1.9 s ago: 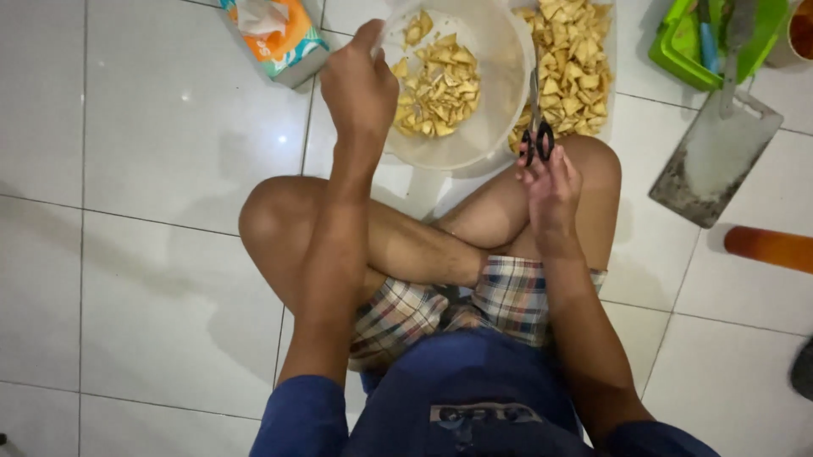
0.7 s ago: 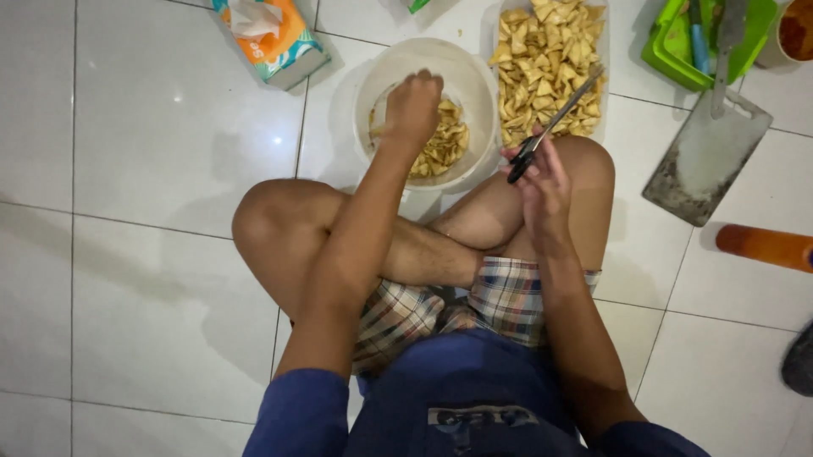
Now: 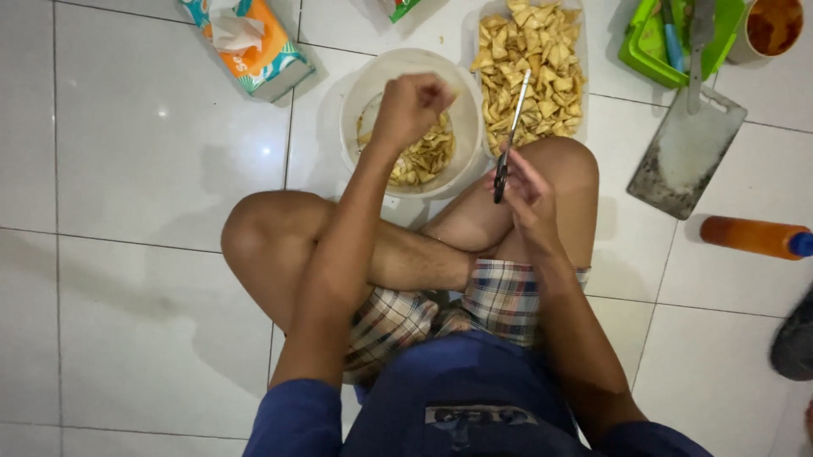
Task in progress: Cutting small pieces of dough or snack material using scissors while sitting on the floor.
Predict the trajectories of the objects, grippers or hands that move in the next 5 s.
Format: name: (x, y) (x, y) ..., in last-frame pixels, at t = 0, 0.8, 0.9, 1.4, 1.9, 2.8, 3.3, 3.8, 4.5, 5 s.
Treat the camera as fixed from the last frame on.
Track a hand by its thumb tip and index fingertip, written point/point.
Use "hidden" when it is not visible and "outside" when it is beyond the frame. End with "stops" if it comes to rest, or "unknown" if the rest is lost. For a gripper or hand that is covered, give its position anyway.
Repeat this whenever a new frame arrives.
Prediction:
black-handled scissors: (509, 142) (533, 199) (537, 199) (545, 206) (554, 214) (557, 212) (553, 209) (556, 214) (608, 205) (623, 190)
golden triangular snack piece: (447, 93) (454, 84) (455, 85) (463, 100) (465, 114) (476, 115) (479, 120) (483, 134) hidden hidden
left hand: (450, 100)/(449, 103) (452, 117)/(443, 84) (452, 115)/(443, 82) (452, 139)/(446, 103) (451, 151)/(448, 112) (466, 154)/(457, 110) (466, 129)/(473, 108) (468, 131)/(478, 122) (519, 87)/(522, 34) (409, 124)/(418, 118)
right hand: (499, 188)/(503, 148) (580, 251)/(518, 212) (586, 254)/(525, 212) (604, 247)/(540, 225) (605, 247)/(558, 231) (619, 267)/(549, 238) (615, 260)/(548, 244) (627, 276)/(548, 253) (642, 246)/(591, 225) (634, 258)/(583, 195)

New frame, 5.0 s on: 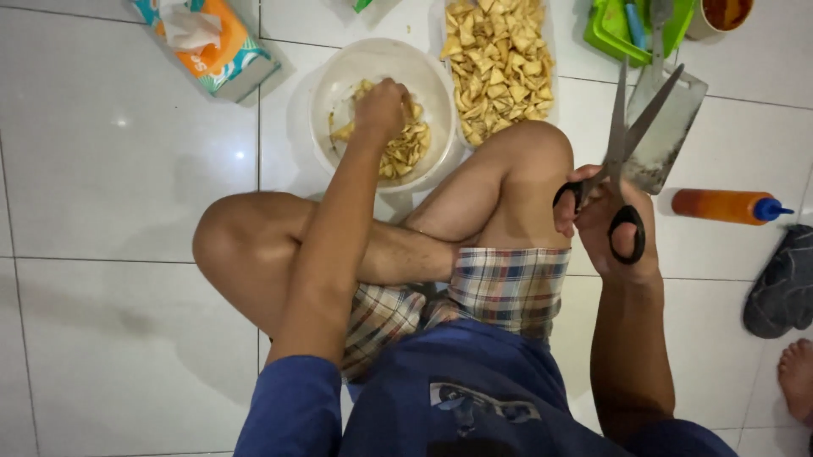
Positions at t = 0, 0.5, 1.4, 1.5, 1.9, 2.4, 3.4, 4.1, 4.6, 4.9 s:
black-handled scissors: (614, 165) (602, 166) (538, 197) (537, 197) (542, 198) (542, 200) (544, 201) (544, 199) (566, 174) (587, 170)
golden triangular snack piece: hidden hidden (469, 88) (467, 89) (464, 111) (472, 110) (489, 100) (491, 108) (475, 83) hidden
left hand: (393, 112)/(403, 105) (399, 116)/(399, 104) (468, 123)/(466, 75) (467, 123)/(462, 76) (461, 137)/(465, 98) (471, 137)/(470, 92) (474, 114)/(481, 93) (485, 120)/(482, 101) (475, 95)/(470, 73) (528, 68)/(544, 25)
right hand: (628, 233)/(573, 173) (621, 226)/(562, 175) (571, 248)/(513, 215) (570, 248)/(516, 219) (591, 240)/(534, 226) (593, 244)/(529, 233) (606, 259)/(527, 240) (597, 254)/(528, 234) (593, 220)/(543, 199) (612, 209)/(561, 191)

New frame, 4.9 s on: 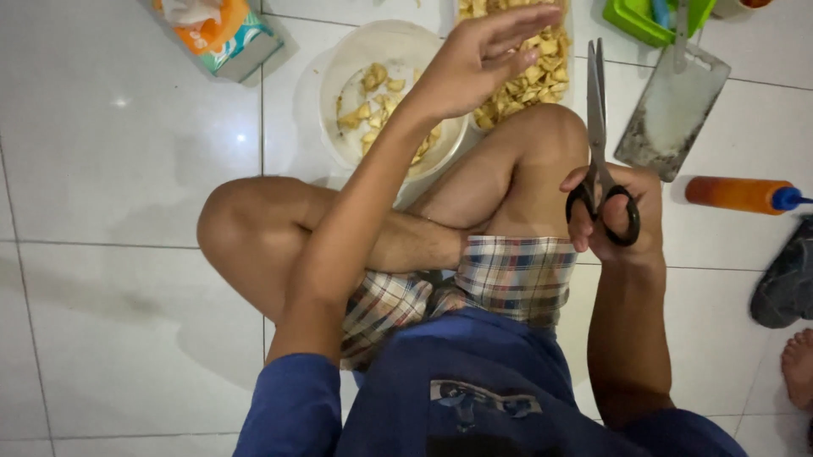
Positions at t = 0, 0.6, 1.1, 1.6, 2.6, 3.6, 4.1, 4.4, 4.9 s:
black-handled scissors: (598, 163) (581, 154) (572, 156) (564, 155) (564, 154) (567, 180) (557, 194) (564, 200) (574, 201)
golden triangular snack piece: hidden hidden hidden hidden hidden (485, 51) (497, 58) (503, 78) (508, 93)
left hand: (538, 58)/(556, 13) (403, 137)/(409, 131) (393, 117)/(394, 107) (409, 142)/(402, 137) (437, 131)/(433, 122) (483, 75)/(491, 51) (486, 101)/(482, 67) (489, 125)/(491, 79) (494, 134)/(499, 94)
right hand: (625, 203)/(571, 184) (567, 222)/(546, 144) (558, 216)/(540, 148) (550, 214)/(535, 146) (549, 214)/(533, 143) (590, 242)/(531, 191) (588, 257)/(524, 208) (611, 263)/(539, 225) (621, 242)/(567, 238)

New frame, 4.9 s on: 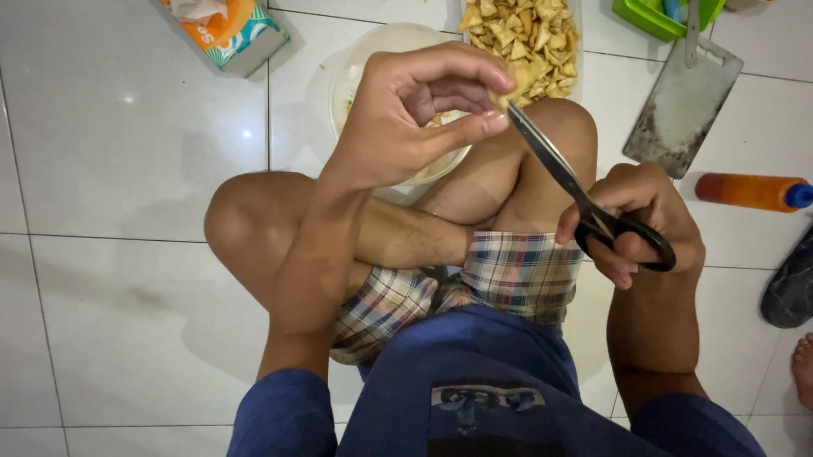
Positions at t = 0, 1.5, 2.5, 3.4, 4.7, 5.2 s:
black-handled scissors: (582, 199) (581, 199) (523, 113) (574, 125) (557, 128) (559, 127)
left hand: (499, 129)/(505, 87) (505, 107)/(501, 72) (372, 65)/(387, 48) (451, 4)/outside (433, 136)/(429, 122) (424, 141)/(422, 147)
right hand: (630, 243)/(574, 237) (619, 254)/(567, 230) (528, 153)/(538, 117) (573, 166)/(584, 133) (532, 175)/(565, 114) (532, 173)/(565, 113)

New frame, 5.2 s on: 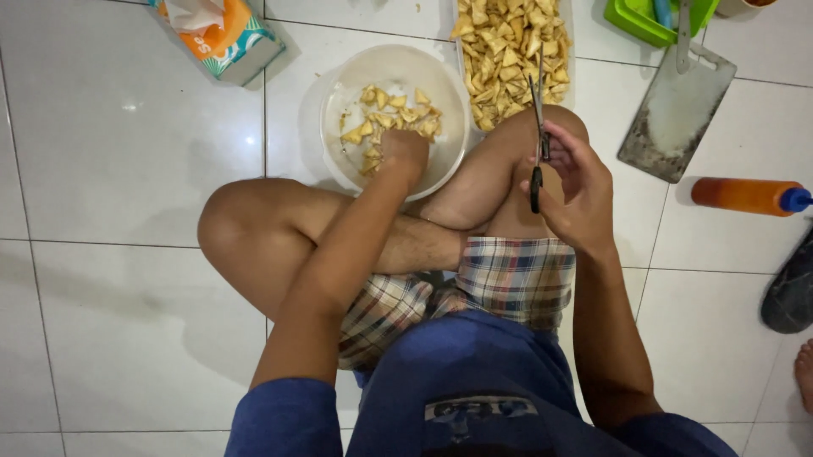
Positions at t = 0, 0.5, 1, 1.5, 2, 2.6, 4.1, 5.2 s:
black-handled scissors: (540, 137) (527, 139) (532, 154) (523, 183) (521, 180) (527, 188) (524, 199) (451, 128)
round translucent plastic bowl: (394, 122) (394, 122) (394, 122) (394, 122) (394, 122) (394, 122) (394, 122) (371, 118)
golden triangular snack piece: hidden hidden (457, 69) (458, 69) (454, 80) (468, 72) (435, 122) hidden
left hand: (415, 149)/(414, 154) (426, 134)/(430, 134) (451, 88)/(450, 73) (453, 89)/(445, 68) (454, 106)/(455, 64) (460, 97)/(452, 51) (434, 120)/(429, 71) (299, 101)/(301, 84)
right hand: (514, 183)/(546, 123) (511, 190)/(533, 133) (533, 209)/(510, 158) (544, 243)/(502, 194) (557, 230)/(505, 204) (567, 240)/(509, 214) (546, 244)/(514, 227) (460, 162)/(465, 129)

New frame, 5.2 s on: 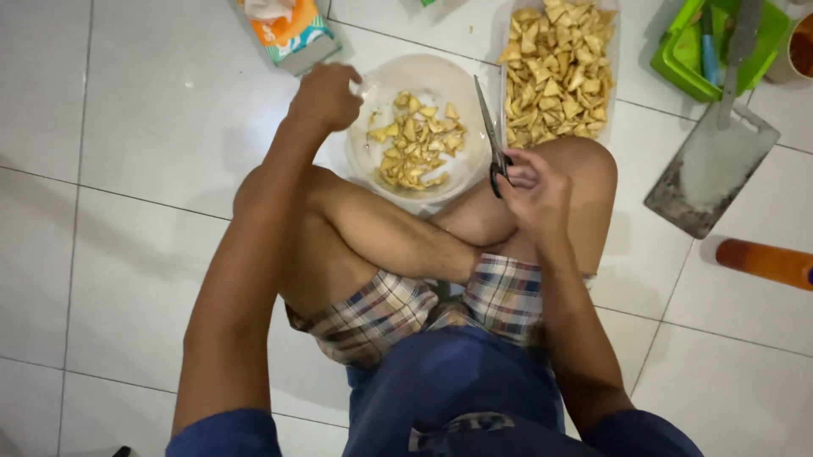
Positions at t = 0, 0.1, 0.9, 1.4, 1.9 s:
black-handled scissors: (494, 149) (487, 140) (440, 112) (492, 95) (645, 144)
round translucent plastic bowl: (417, 127) (417, 128) (301, 89) (294, 95) (300, 71)
left hand: (352, 102)/(356, 86) (353, 105)/(353, 98) (232, 52)/(229, 53) (221, 51)/(204, 32) (496, 120)/(496, 104)
right hand: (498, 182)/(508, 152) (491, 174)/(503, 152) (450, 139)/(452, 124) (501, 129)/(510, 104) (646, 164)/(648, 151)

